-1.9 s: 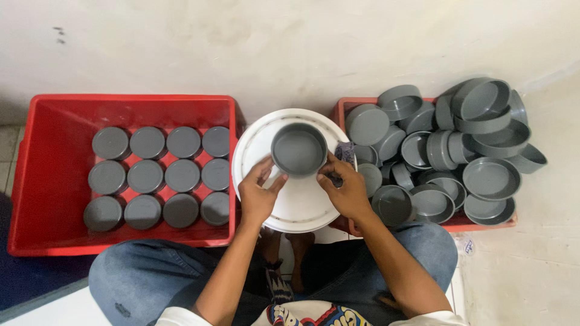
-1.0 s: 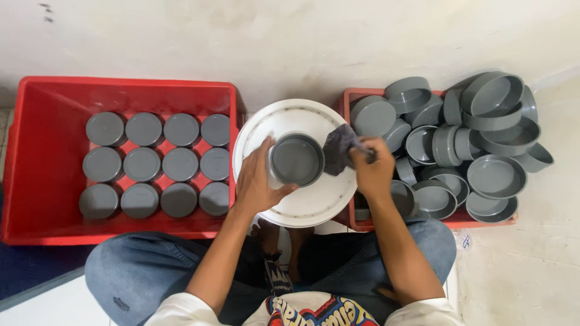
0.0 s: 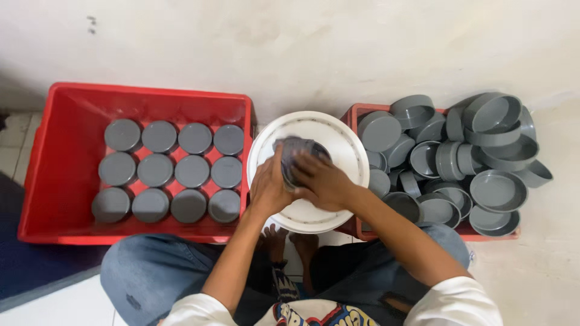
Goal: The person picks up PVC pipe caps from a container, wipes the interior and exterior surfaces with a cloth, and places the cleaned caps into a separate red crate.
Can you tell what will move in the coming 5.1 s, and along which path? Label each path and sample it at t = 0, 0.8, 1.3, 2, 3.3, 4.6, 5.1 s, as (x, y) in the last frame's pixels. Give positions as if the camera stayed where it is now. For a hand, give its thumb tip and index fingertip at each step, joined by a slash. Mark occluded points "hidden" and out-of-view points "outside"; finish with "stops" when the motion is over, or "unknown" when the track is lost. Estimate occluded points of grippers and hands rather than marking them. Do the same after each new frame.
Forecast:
patterned purple-gray cloth: (300, 157) (306, 164) (304, 166) (303, 163) (302, 161) (301, 168) (301, 176)
right hand: (294, 191)/(290, 168) (311, 197)/(306, 184) (292, 186)/(303, 160) (290, 181)/(306, 168) (311, 163)/(308, 153) (300, 173)/(296, 166) (305, 190)/(305, 190)

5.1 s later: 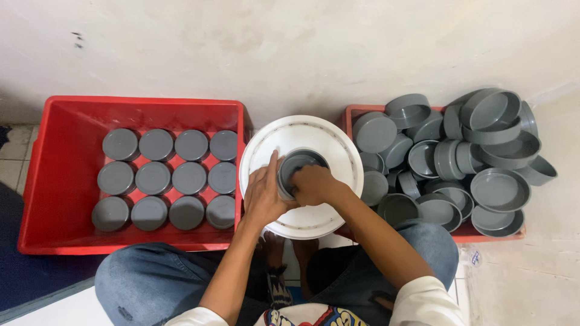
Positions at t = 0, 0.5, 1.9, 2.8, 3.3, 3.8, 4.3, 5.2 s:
patterned purple-gray cloth: (294, 181) hidden (354, 157) (304, 179) (310, 180) (316, 169) stops
left hand: (300, 204)/(275, 150) (302, 205)/(278, 149) (306, 190)/(302, 188) (291, 184)/(292, 197) (291, 190)/(290, 203) (296, 199)/(299, 204) (296, 195)/(297, 205) (309, 208)/(313, 204)
right hand: (298, 195)/(300, 195) (303, 188)/(309, 193) (368, 158)/(367, 150) (317, 169)/(309, 150) (320, 164)/(311, 145) (314, 184)/(319, 148) (323, 171)/(310, 145) (312, 187)/(314, 150)

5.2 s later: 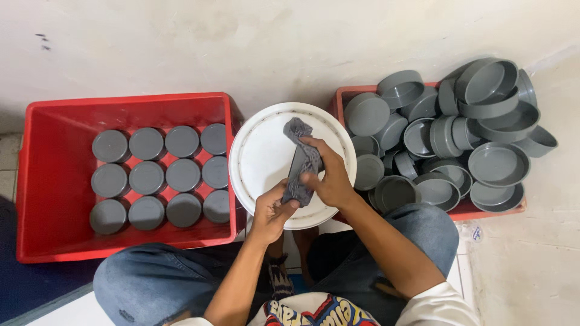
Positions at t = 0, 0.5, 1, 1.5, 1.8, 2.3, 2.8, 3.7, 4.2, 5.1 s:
gray PVC pipe cap: (298, 172) (278, 148) (286, 164) (292, 162) (292, 162) (295, 163) stops
patterned purple-gray cloth: (303, 160) (293, 185) (324, 157) (311, 160) (306, 159) (301, 149) (303, 177) (296, 162) (279, 157) (291, 183)
left hand: (301, 200)/(305, 196) (281, 173)/(288, 174) (269, 172)/(277, 159) (293, 189)/(265, 154) (297, 191)/(264, 157) (298, 194)/(265, 143) (290, 189)/(263, 145) (280, 190)/(261, 145) (283, 187)/(259, 146) (278, 185)/(261, 145)
right hand: (300, 179)/(301, 140) (293, 171)/(276, 178) (326, 152)/(321, 155) (314, 174)/(305, 162) (309, 181)/(300, 164) (309, 161)/(301, 151) (290, 197)/(299, 170) (284, 177)/(292, 151) (272, 184)/(273, 155) (283, 202)/(287, 173)

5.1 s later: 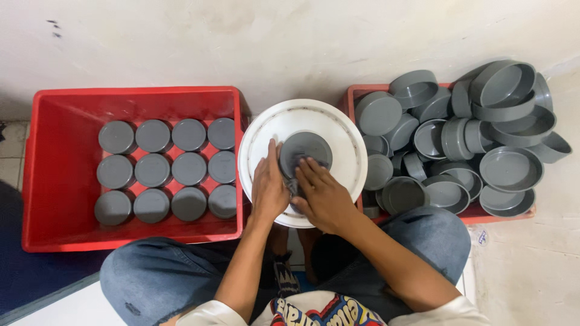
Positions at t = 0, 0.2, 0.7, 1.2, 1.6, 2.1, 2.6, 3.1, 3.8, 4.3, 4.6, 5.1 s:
gray PVC pipe cap: (305, 158) (302, 158) (306, 158) (305, 158) (302, 159) (301, 160) (299, 164) (277, 149) (188, 133) (216, 130) stops
patterned purple-gray cloth: (299, 181) (310, 169) (295, 181) (291, 155) (322, 165) (330, 157) (343, 165) (333, 176) stops
left hand: (285, 183)/(270, 141) (291, 187)/(271, 141) (289, 188)/(270, 139) (290, 186)/(271, 141) (303, 190)/(272, 141) (301, 193)/(272, 143) (301, 196)/(274, 141) (274, 185)/(247, 129) (197, 156)/(165, 132) (216, 153)/(200, 127) (217, 154)/(204, 125) (210, 155)/(195, 128)
right hand: (291, 200)/(296, 171) (306, 180)/(314, 155) (290, 200)/(296, 168) (282, 178)/(281, 152) (337, 167)/(331, 154) (345, 164)/(336, 148) (355, 179)/(357, 175) (295, 179)/(293, 135) (203, 159)/(203, 135) (213, 149)/(221, 138) (209, 146)/(216, 142) (212, 152)/(219, 146)

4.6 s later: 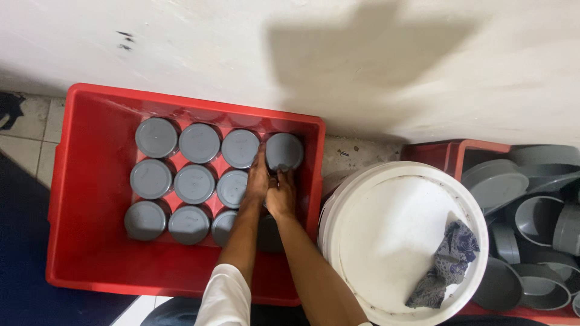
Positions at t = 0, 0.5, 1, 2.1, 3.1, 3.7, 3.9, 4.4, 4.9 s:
patterned purple-gray cloth: (446, 264) (446, 264) (446, 264) (446, 264) (446, 264) (446, 264) (448, 259) (421, 258) (430, 239)
gray PVC pipe cap: outside outside outside outside outside (440, 248) (432, 258) (426, 253) (424, 254)
left hand: (273, 178)/(263, 142) (269, 184)/(255, 149) (270, 238)/(251, 175) (565, 311)/outside outside (444, 286)/(409, 224) (438, 300)/(406, 230) (417, 290)/(398, 227) (421, 289)/(395, 227)
right hand: (274, 178)/(278, 170) (271, 180)/(277, 169) (274, 204)/(270, 169) outside outside (457, 302)/(470, 266) (453, 272)/(444, 267) (418, 296)/(410, 277) (413, 259)/(421, 250)

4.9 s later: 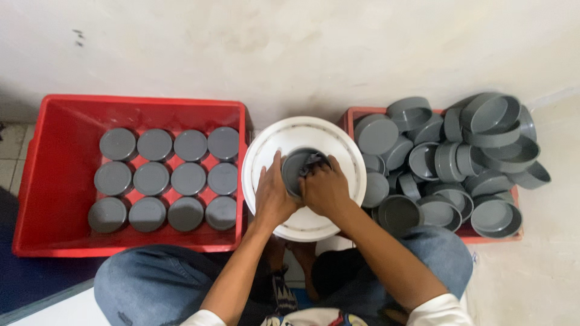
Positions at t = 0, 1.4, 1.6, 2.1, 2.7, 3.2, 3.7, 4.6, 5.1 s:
patterned purple-gray cloth: (312, 165) (301, 165) (296, 171) (315, 182) (294, 177) (312, 165) (305, 168) (297, 186) (317, 177)
left hand: (306, 199)/(278, 152) (313, 209)/(284, 154) (308, 205)/(288, 156) (307, 202)/(288, 159) (304, 205)/(286, 158) (311, 202)/(290, 158) stops
right hand: (299, 178)/(312, 178) (309, 164)/(305, 165) (297, 176)/(292, 177) (301, 197)/(324, 197) (300, 191)/(287, 187) (320, 186)/(317, 179) (310, 187)/(299, 178) (314, 199)/(301, 201) (322, 199)/(322, 194)

